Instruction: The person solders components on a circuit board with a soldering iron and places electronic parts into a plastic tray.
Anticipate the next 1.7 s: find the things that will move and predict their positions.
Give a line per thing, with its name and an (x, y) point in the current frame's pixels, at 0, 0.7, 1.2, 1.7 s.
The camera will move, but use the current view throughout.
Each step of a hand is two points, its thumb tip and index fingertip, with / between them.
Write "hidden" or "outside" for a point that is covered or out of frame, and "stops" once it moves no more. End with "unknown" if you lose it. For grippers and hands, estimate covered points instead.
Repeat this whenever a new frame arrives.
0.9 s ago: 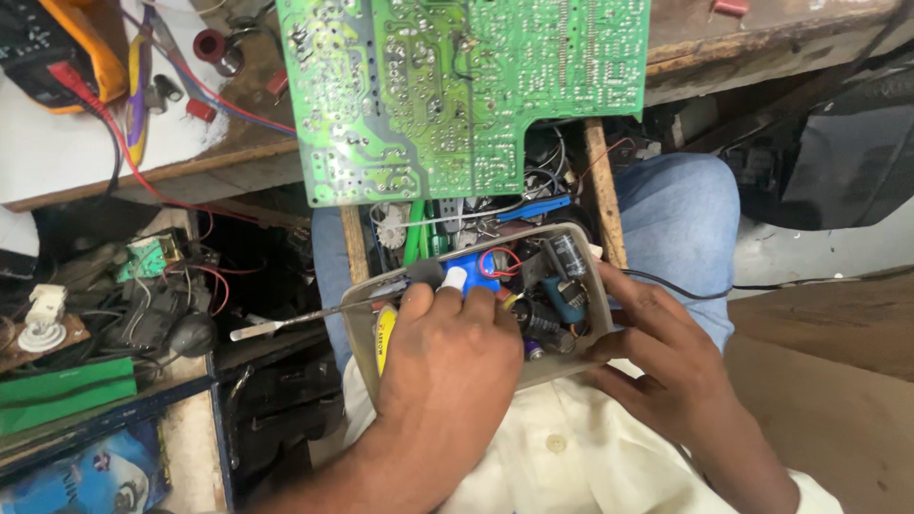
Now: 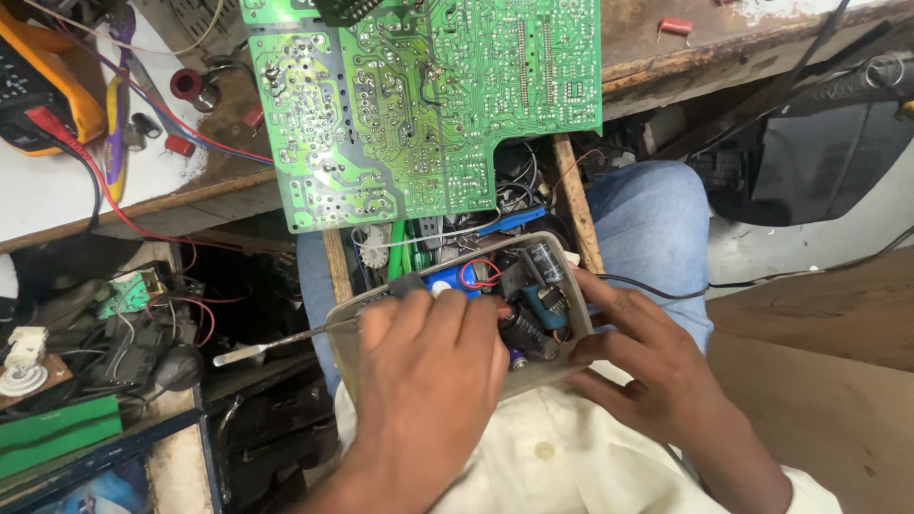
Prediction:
small red film capacitor: (504, 310) (470, 337) (470, 337) hidden
left hand: (497, 342)/(490, 321) (427, 342)/(396, 354) (458, 380)/(443, 374) (361, 337)/(346, 310)
right hand: (567, 383)/(586, 355) (562, 380)/(583, 346) (527, 398)/(530, 344) (467, 380)/(457, 344)

